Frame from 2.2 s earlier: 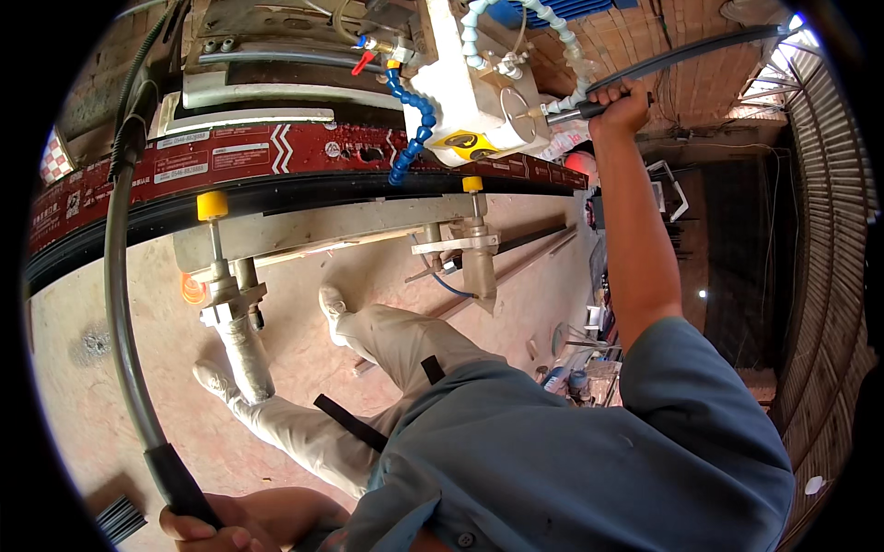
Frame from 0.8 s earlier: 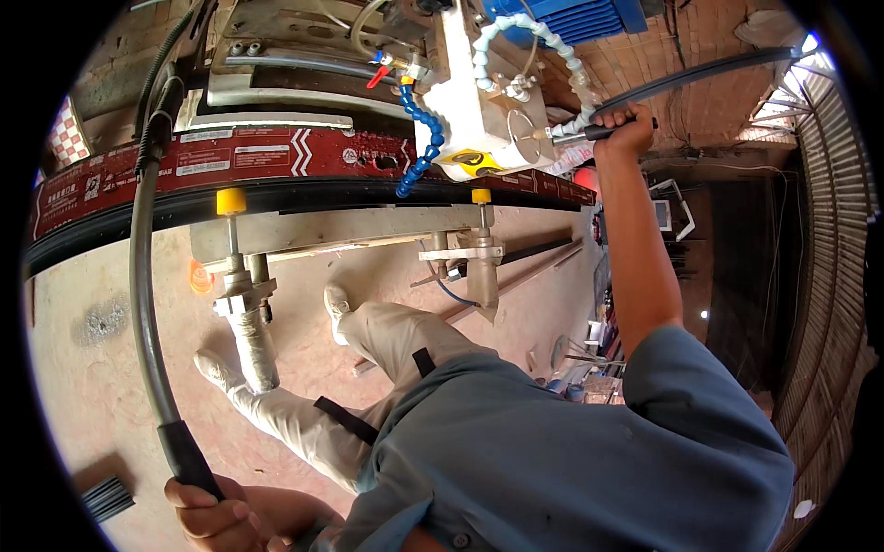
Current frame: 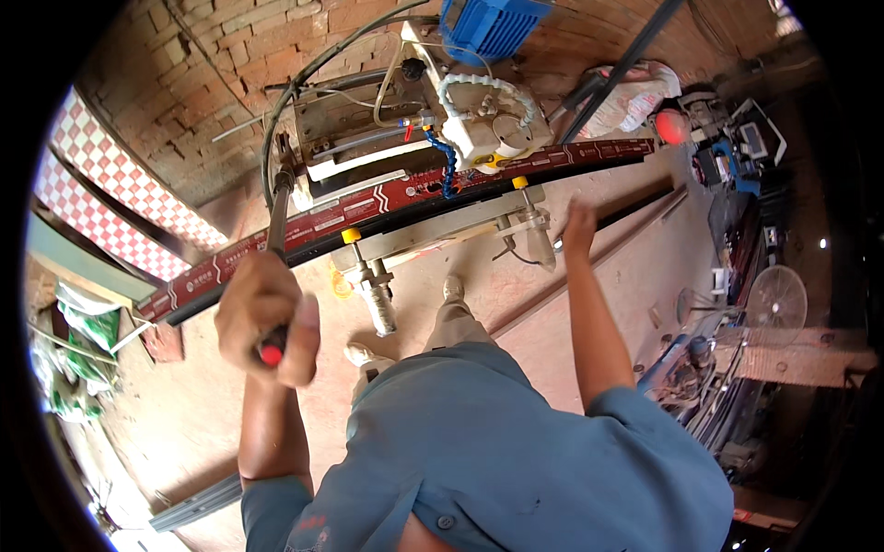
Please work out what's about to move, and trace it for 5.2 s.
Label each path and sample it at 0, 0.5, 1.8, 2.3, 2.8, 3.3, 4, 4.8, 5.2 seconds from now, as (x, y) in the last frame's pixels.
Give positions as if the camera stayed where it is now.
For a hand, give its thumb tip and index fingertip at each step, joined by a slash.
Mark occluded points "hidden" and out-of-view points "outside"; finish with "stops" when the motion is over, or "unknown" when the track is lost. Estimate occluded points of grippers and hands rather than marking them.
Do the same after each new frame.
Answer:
long metal lever with black grip: (276, 246) (210, 127) (114, 168) stops
left hand: (306, 296)/(289, 310) (186, 49)/(189, 71) (351, 289)/(343, 273) (321, 297)/(321, 289) (291, 273)/(291, 265) (294, 273)/(288, 262) (297, 277)/(287, 263) (294, 258)/(293, 248) (287, 269)/(287, 262)
right hand: (579, 206)/(572, 208) (505, 364)/(506, 372) (544, 335)/(545, 336) (553, 260)/(553, 262) (556, 182)/(552, 179) (556, 185)/(552, 177) (558, 190)/(554, 180) (557, 182)/(554, 174) (556, 180)/(552, 174)

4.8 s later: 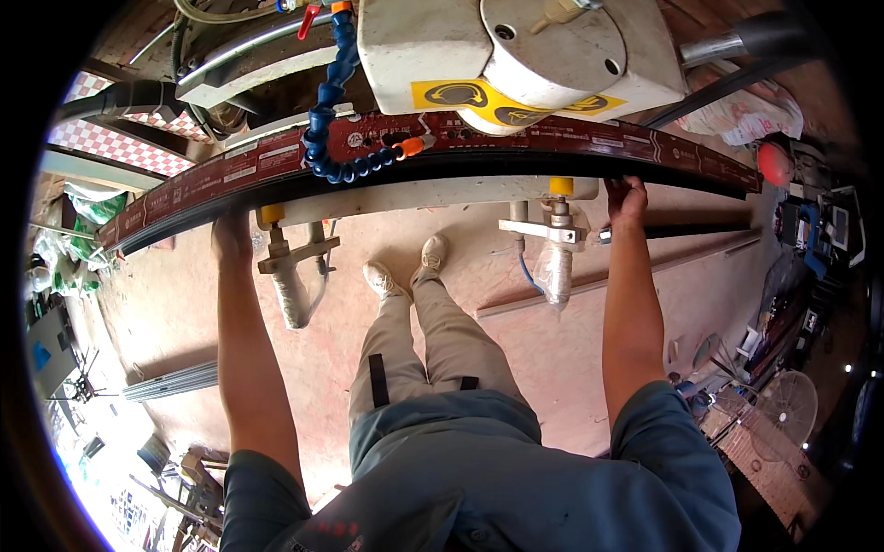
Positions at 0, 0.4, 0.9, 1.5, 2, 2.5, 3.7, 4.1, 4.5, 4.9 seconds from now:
long black aluminium profile with red film: (403, 144) (386, 153) (373, 149) stops
left hand: (226, 200)/(232, 184) (229, 204)/(235, 193) (230, 222)/(240, 218) (154, 73)/(175, 71) outside outside outside outside outside outside
right hand: (625, 176)/(626, 163) (625, 173)/(624, 161) (628, 190)/(620, 185) unknown

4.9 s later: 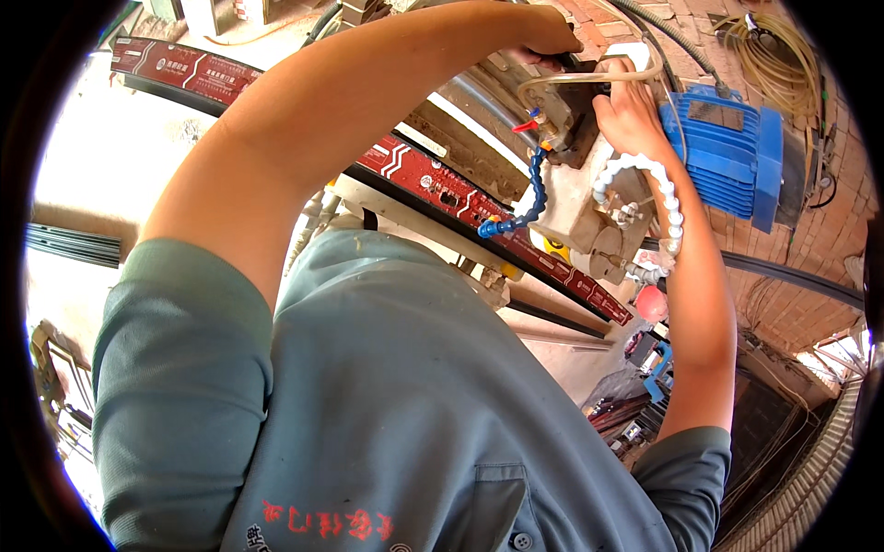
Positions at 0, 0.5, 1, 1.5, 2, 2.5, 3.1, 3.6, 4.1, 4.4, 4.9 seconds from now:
long black aluminium profile with red film: (447, 199) (447, 199) (447, 199) (447, 199) (447, 199) (430, 196) (431, 207) (429, 205) (423, 216) (420, 228) (368, 277)
left hand: (576, 46)/(548, 63) (574, 80)/(578, 65) (595, 57)/(579, 46) (569, 54)/(559, 40) (253, 128)/(255, 137) (259, 92)/(275, 93) (239, 114)/(263, 125) (224, 117)/(242, 98) (204, 114)/(224, 94) (194, 130)/(205, 103) (149, 188)/(172, 177)
right hand: (601, 93)/(607, 61) (601, 91)/(603, 68) (593, 91)/(599, 58) (635, 96)/(614, 66) (592, 318)/(583, 318) (567, 276)/(553, 260) (565, 287)/(559, 267) (581, 289)/(575, 269) (575, 300)/(571, 278) (579, 307)/(573, 286) (587, 372)/(583, 337)

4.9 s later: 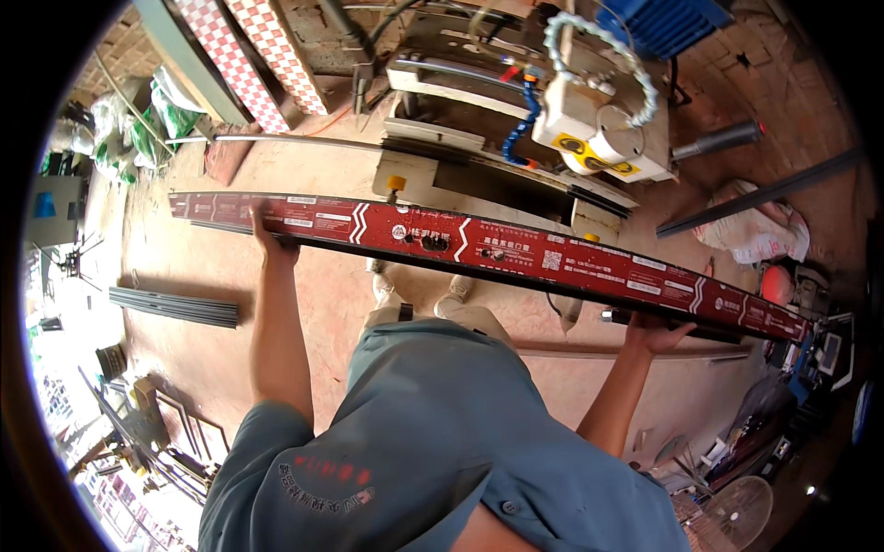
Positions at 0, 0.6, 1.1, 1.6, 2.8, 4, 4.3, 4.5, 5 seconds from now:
long black aluminium profile with red film: (435, 241) (357, 253) (333, 250) (315, 248) (384, 268) (413, 248) stops
left hand: (253, 206)/(272, 199) (296, 234)/(317, 235) (313, 238)/(333, 241) (315, 233)/(335, 237) (258, 232)/(270, 227) (244, 223)/(267, 210) (316, 246)/(325, 249) (365, 245)/(365, 242) (402, 222)/(399, 213)
right hand: (698, 325)/(686, 289) (722, 340)/(707, 294) (728, 367)/(715, 307) (727, 410)/(721, 329) (664, 354)/(659, 328) (619, 317)/(612, 310) (587, 363)/(586, 362) (511, 392)/(515, 390) (452, 378)/(456, 379)

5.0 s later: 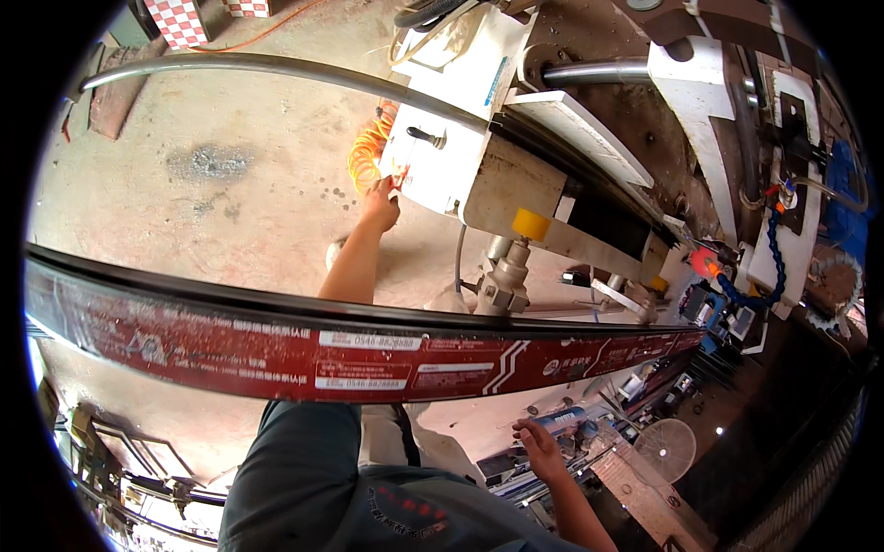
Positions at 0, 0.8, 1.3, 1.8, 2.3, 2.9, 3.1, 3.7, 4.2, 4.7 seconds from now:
red air blow gun with orange coiled hose: (395, 182) (382, 380) (512, 432) (558, 423) (596, 417) (583, 389) (577, 392) (525, 448) (253, 470) (91, 454)
left hand: (395, 196)/(388, 179) (376, 399)/(368, 388) (500, 464)/(502, 448) (432, 472)/(419, 450) (361, 465)/(342, 447) (348, 461)/(332, 445) (347, 462)/(330, 444) (326, 474)/(309, 458) (252, 454)/(242, 439) (209, 444)/(205, 434)
right hand: (524, 433)/(518, 426) (446, 448)/(451, 411) (515, 461)/(519, 432) (593, 450)/(561, 446) (614, 459)/(567, 457) (600, 428)/(562, 431) (608, 435)/(563, 433) (541, 505)/(483, 475) (288, 542)/(275, 481) (91, 465)/(119, 445)

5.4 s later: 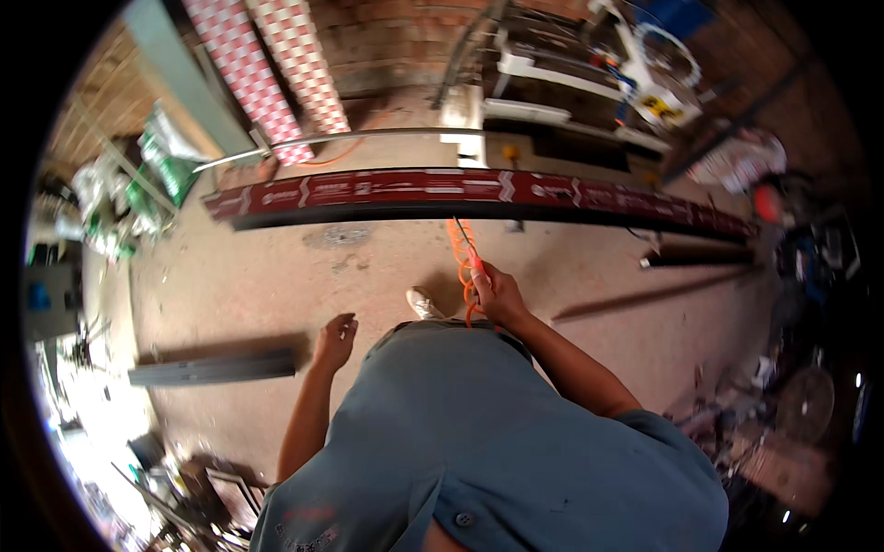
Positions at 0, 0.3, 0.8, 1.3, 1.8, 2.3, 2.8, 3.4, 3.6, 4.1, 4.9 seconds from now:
long black aluminium profile with red film: (552, 195) (552, 195) (554, 195) (537, 195) (546, 195) (548, 195) (549, 193) (549, 194) (549, 195) (545, 208) (564, 217)
red air blow gun with orange coiled hose: (477, 265) (594, 273) (675, 267) (734, 253) (654, 242) (686, 256) (618, 242) (615, 223) (649, 245) (652, 247) (645, 254)
left hand: (355, 323)/(352, 317) (430, 236)/(432, 227) (521, 212)/(524, 170) (514, 205)/(517, 173) (523, 208)/(520, 170) (524, 208)/(524, 170) (526, 208)/(522, 169) (529, 209)/(524, 167) (537, 213)/(535, 169) (544, 221)/(540, 182) (556, 232)/(554, 219)
right hand: (477, 272)/(475, 276) (592, 274)/(579, 285) (676, 265)/(660, 272) (735, 249)/(721, 253) (658, 253)/(644, 264) (682, 264)/(669, 279) (632, 244)/(622, 262) (622, 232)/(610, 249) (642, 234)/(630, 231) (666, 226)/(662, 228) (661, 240)/(653, 234)

